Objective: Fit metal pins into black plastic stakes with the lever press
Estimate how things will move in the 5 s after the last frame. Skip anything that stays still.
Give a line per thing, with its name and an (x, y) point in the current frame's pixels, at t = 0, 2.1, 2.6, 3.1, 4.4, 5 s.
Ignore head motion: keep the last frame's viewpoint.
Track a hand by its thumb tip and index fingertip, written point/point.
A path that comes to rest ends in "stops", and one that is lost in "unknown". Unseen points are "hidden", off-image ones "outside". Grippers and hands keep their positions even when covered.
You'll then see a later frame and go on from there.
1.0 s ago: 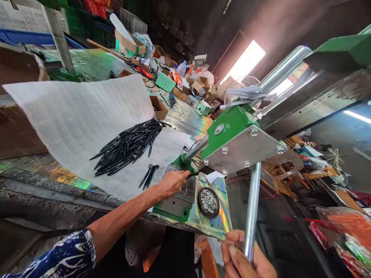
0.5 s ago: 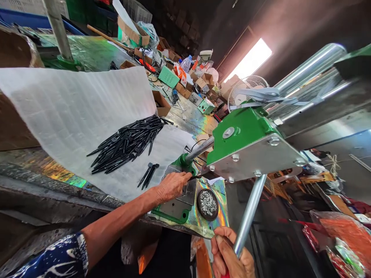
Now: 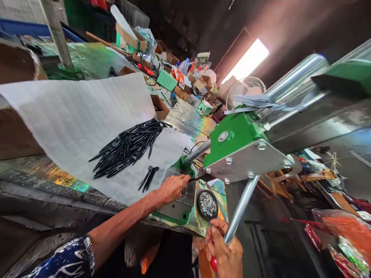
steel press lever with red grip: (239, 212) (300, 264) stops
black plastic stake: hidden hidden hidden (142, 161) (133, 170) (157, 197)
left hand: (182, 184)/(187, 184) (137, 174)/(138, 172) unknown

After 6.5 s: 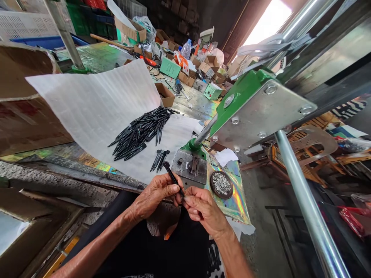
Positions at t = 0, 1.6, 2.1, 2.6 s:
black plastic stake: (173, 179) (194, 155) (198, 157) (202, 157)
left hand: (182, 187)/(183, 188) (193, 160)/(194, 162) (194, 162)/(198, 161) (193, 163)/(199, 161)
right hand: (186, 196)/(188, 201) (261, 213)/(253, 201) unknown

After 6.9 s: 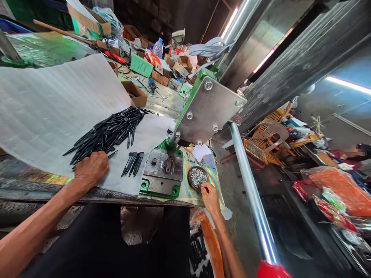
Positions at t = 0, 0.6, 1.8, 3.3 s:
black plastic stake: (110, 154) (116, 157) (109, 160) (138, 188)
left hand: (103, 159)/(102, 160) (115, 164)/(114, 160) (115, 164)/(114, 162) (144, 182)/(141, 186)

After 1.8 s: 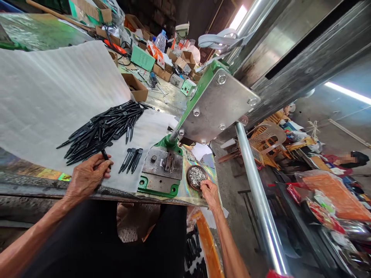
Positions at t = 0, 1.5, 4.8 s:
black plastic stake: (106, 156) (136, 187) (173, 153)
left hand: (111, 160)/(111, 157) (142, 181)/(140, 184) (169, 158)/(170, 158)
right hand: (201, 184)/(201, 186) (151, 197)/(152, 204) unknown

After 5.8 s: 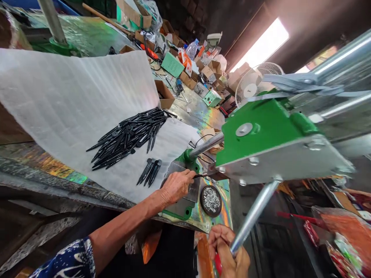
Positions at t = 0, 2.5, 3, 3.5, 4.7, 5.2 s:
steel press lever with red grip: (252, 218) outside stops
black plastic stake: hidden hidden hidden hidden (124, 169) (160, 208)
left hand: (188, 181)/(190, 181) (96, 171)/(102, 167) (111, 169)/(106, 166) unknown

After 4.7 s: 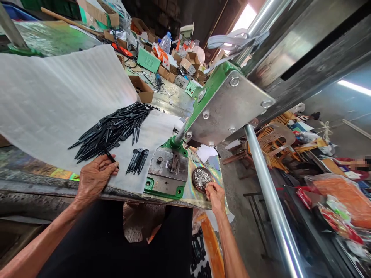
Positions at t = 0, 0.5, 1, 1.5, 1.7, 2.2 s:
black plastic stake: (110, 158) (144, 181) (145, 190) (141, 190) (142, 188) (162, 166)
left hand: (119, 162)/(115, 157) (157, 182)/(148, 182) (158, 189)/(154, 190) (158, 189)/(151, 191) (161, 187)/(156, 188) (170, 170)/(169, 171)
right hand: (207, 184)/(207, 187) (192, 189)/(192, 191) (170, 196)/(167, 201) (167, 195)/(164, 200) (165, 192)/(166, 200) (173, 175)/(172, 178)

